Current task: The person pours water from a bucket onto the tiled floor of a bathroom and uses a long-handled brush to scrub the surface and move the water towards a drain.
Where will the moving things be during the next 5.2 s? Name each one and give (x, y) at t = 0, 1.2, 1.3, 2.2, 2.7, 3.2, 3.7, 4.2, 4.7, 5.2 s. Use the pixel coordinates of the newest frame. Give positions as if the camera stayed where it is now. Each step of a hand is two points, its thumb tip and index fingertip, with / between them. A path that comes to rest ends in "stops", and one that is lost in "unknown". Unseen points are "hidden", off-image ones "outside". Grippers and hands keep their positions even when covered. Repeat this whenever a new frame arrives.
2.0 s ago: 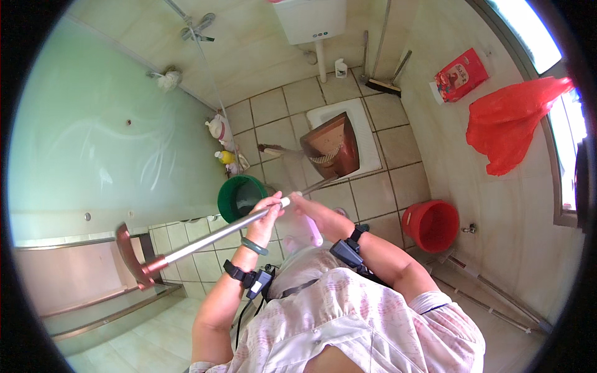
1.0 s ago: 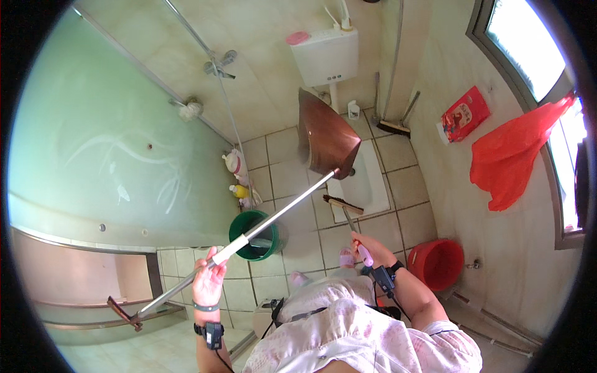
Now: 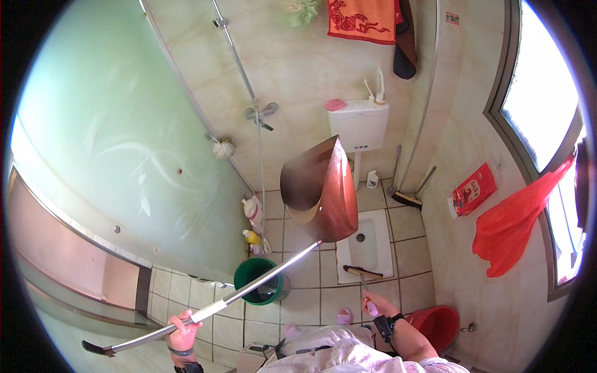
brown long-handled dustpan: (321, 191) (324, 245) (324, 248) (318, 268) (312, 268) (309, 267) (308, 265) stops
broom with red-brown bristles and pink grip: (363, 271) (363, 269) (364, 267) (328, 267) (319, 257) (319, 248) (317, 242) (315, 242) (333, 259) (332, 259)
left hand: (182, 328)/(182, 327) (262, 254)/(261, 250) (266, 257)/(265, 254) (311, 282)/(309, 280) (295, 285)/(295, 285) stops
right hand: (365, 290)/(366, 298) (372, 299)/(373, 303) (374, 298)/(374, 302) (351, 345)/(356, 340) (342, 333)/(346, 328) (334, 321)/(334, 325) (334, 310)/(334, 316) (332, 310)/(332, 314) (351, 331)/(350, 335) (343, 335)/(344, 335)

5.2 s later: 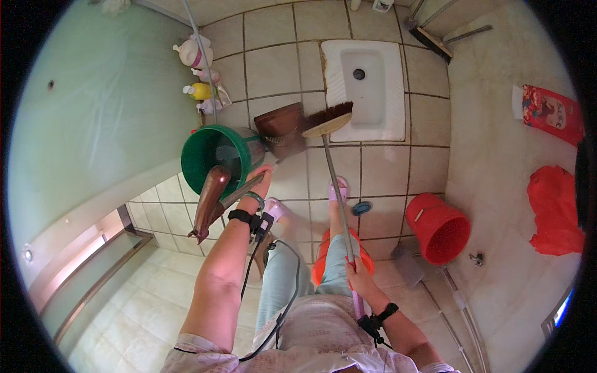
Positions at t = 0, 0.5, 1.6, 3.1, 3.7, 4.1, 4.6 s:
broom with red-brown bristles and pink grip: (327, 121) (312, 113) (315, 119) (338, 90) (328, 112) (322, 106) (322, 99)
left hand: (269, 169)/(271, 167) (267, 168)/(267, 166) (267, 169)/(268, 167) (268, 173)/(270, 169) (280, 177)/(280, 176) (284, 176)/(286, 172) (270, 179)/(273, 176)
right hand: (346, 263)/(347, 259) (345, 258)/(350, 248) (348, 253)/(353, 251) (382, 229)/(383, 230) (362, 239)/(366, 239) (366, 231)/(371, 228) (414, 227)/(417, 211)

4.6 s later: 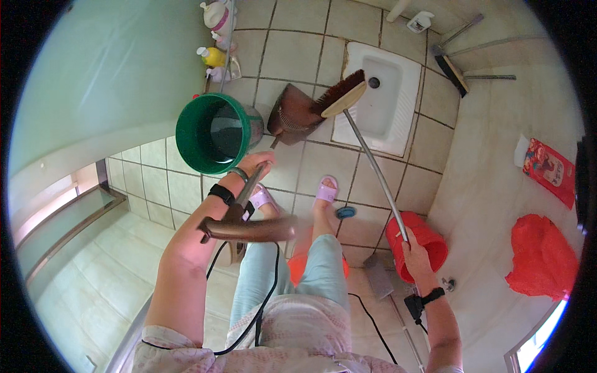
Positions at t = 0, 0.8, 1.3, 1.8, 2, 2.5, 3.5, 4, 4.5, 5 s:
brown long-handled dustpan: (294, 116) (298, 116) (294, 117) (294, 118) (292, 119) (291, 117) (296, 120) (291, 132) (280, 140) (305, 147)
broom with red-brown bristles and pink grip: (342, 96) (326, 113) (320, 110) (317, 106) (324, 110) (319, 93) (345, 93) (281, 105) (282, 111) (315, 120)
left hand: (269, 164)/(273, 161) (271, 145)/(272, 147) (266, 149)/(272, 148) (272, 149)/(277, 149) (273, 145)/(278, 146) (265, 148)/(270, 147) (307, 227)/(314, 221) (312, 234)/(322, 226) (310, 232)/(303, 221) (310, 220)/(309, 220)
right hand: (404, 242)/(410, 227) (383, 243)/(386, 228) (384, 239)/(386, 225) (382, 235)/(384, 219) (392, 235)/(393, 219) (387, 227)/(390, 212) (412, 260)/(418, 241) (381, 261)/(384, 241) (391, 253)/(391, 232) (422, 258)/(423, 239)

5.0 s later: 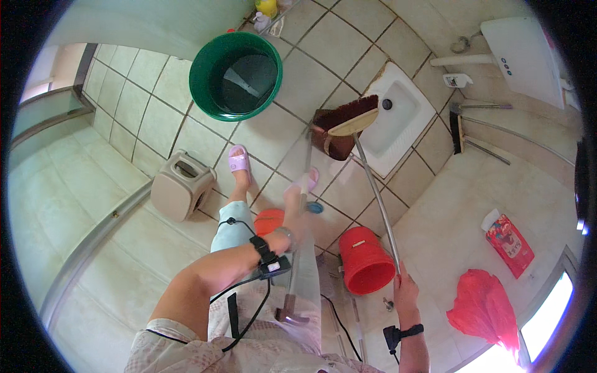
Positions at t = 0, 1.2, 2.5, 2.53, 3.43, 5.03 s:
brown long-handled dustpan: (332, 138) (350, 143) (339, 131) (338, 132) (341, 122) (373, 194)
broom with red-brown bristles and pink grip: (352, 118) (346, 108) (377, 98) (380, 99) (392, 74) hidden
left hand: (307, 208)/(304, 207) (341, 171)/(338, 194) (298, 208)/(294, 217) (296, 209)/(293, 217) (312, 187)/(305, 175) unknown
right hand: (396, 276)/(402, 261) (394, 241)/(397, 227) (380, 271)/(386, 255) (382, 267)/(387, 252) (375, 314)/(388, 290) outside

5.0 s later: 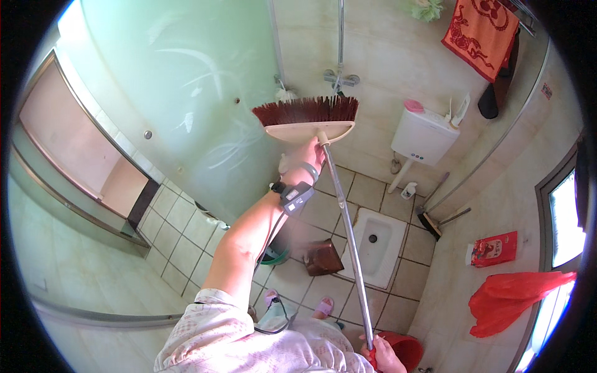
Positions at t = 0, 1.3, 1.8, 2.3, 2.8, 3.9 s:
broom with red-brown bristles and pink grip: (308, 120) (321, 124) (319, 127) (316, 143) (317, 149) (326, 167)
left hand: (313, 135)/(318, 136) (319, 138)/(326, 139) (315, 144)/(323, 145) (316, 155)/(323, 156) (316, 161)/(322, 162) (322, 181)/(327, 186)
right hand: (375, 345)/(373, 345) (380, 333)/(376, 333) (375, 339)/(363, 338) (377, 333)/(369, 334) (378, 338)/(364, 342) (374, 338)/(363, 335)

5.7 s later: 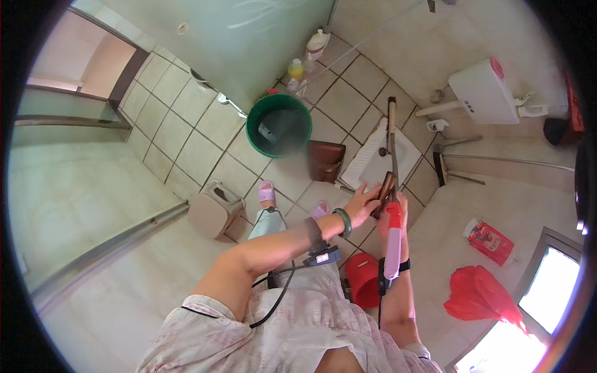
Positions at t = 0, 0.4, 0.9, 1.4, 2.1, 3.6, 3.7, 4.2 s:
brown long-handled dustpan: (326, 161) (328, 149) (318, 150) (324, 138) (327, 140) (378, 152) (380, 154) (379, 158)
broom with red-brown bristles and pink grip: (392, 127) (361, 130) (348, 110) (353, 126) (361, 129) (397, 154) (398, 157) (399, 161)
green plastic bucket: (279, 126) (279, 126) (279, 126) (286, 132) (273, 139) (291, 141) (292, 141) (295, 144)
left hand: (378, 202)/(380, 188) (360, 211)/(370, 202) (364, 210)/(377, 189) (269, 150)/(264, 145) (254, 128)/(251, 127) (279, 143)/(275, 139) (280, 144)/(277, 140) (287, 151)/(281, 145)
right hand: (402, 193)/(381, 186) (388, 194)/(373, 194) (397, 187)/(381, 187) (420, 195)/(405, 198) (415, 204)/(406, 210) (432, 230)/(418, 230) (433, 233)/(419, 233) (433, 240)/(418, 239)

